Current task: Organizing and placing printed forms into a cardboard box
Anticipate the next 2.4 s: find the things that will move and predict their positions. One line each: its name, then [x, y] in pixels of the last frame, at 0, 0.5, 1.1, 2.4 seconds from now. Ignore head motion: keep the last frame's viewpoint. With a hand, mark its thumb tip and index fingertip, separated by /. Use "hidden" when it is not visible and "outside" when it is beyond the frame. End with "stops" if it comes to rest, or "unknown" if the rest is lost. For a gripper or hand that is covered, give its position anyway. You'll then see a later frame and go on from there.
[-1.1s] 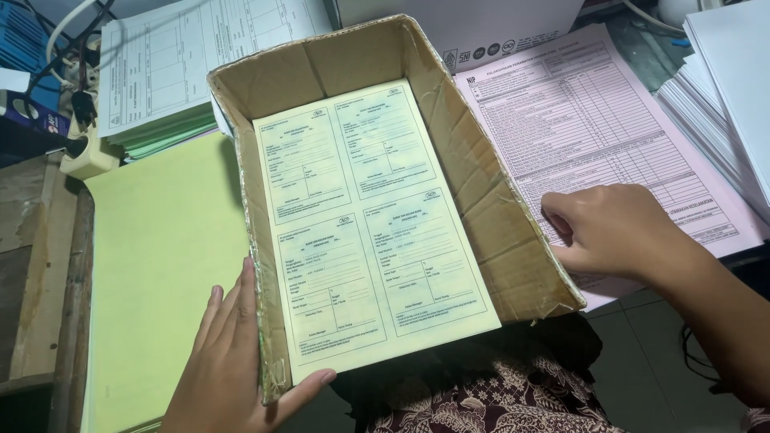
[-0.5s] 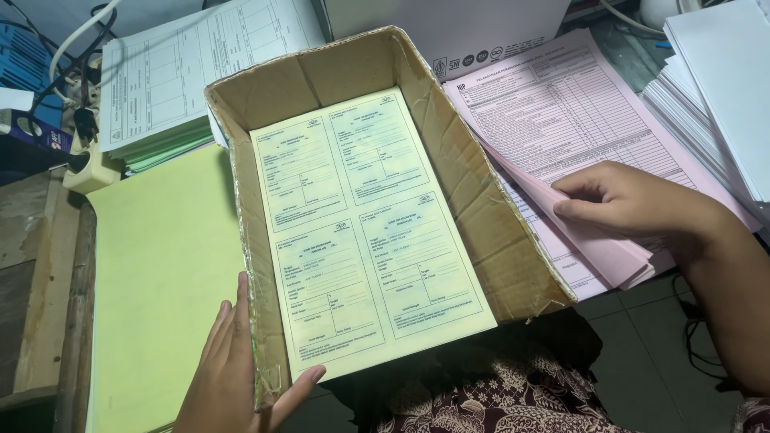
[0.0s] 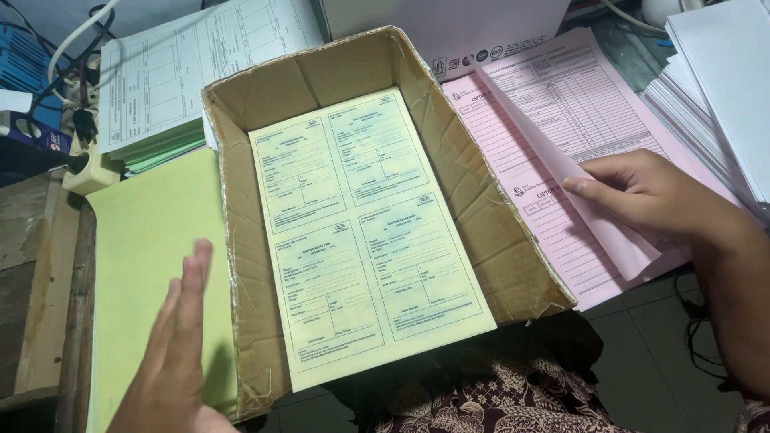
pink printed checklist form: [590, 162] [545, 155] [323, 134] [351, 211]
left hand: outside/[197, 262] [405, 294]/[393, 163] [259, 170]/[220, 195] [300, 202]/[289, 198]
right hand: [571, 185]/[615, 208] [528, 232]/[535, 228] [415, 102]/[413, 38] [424, 113]/[395, 118]

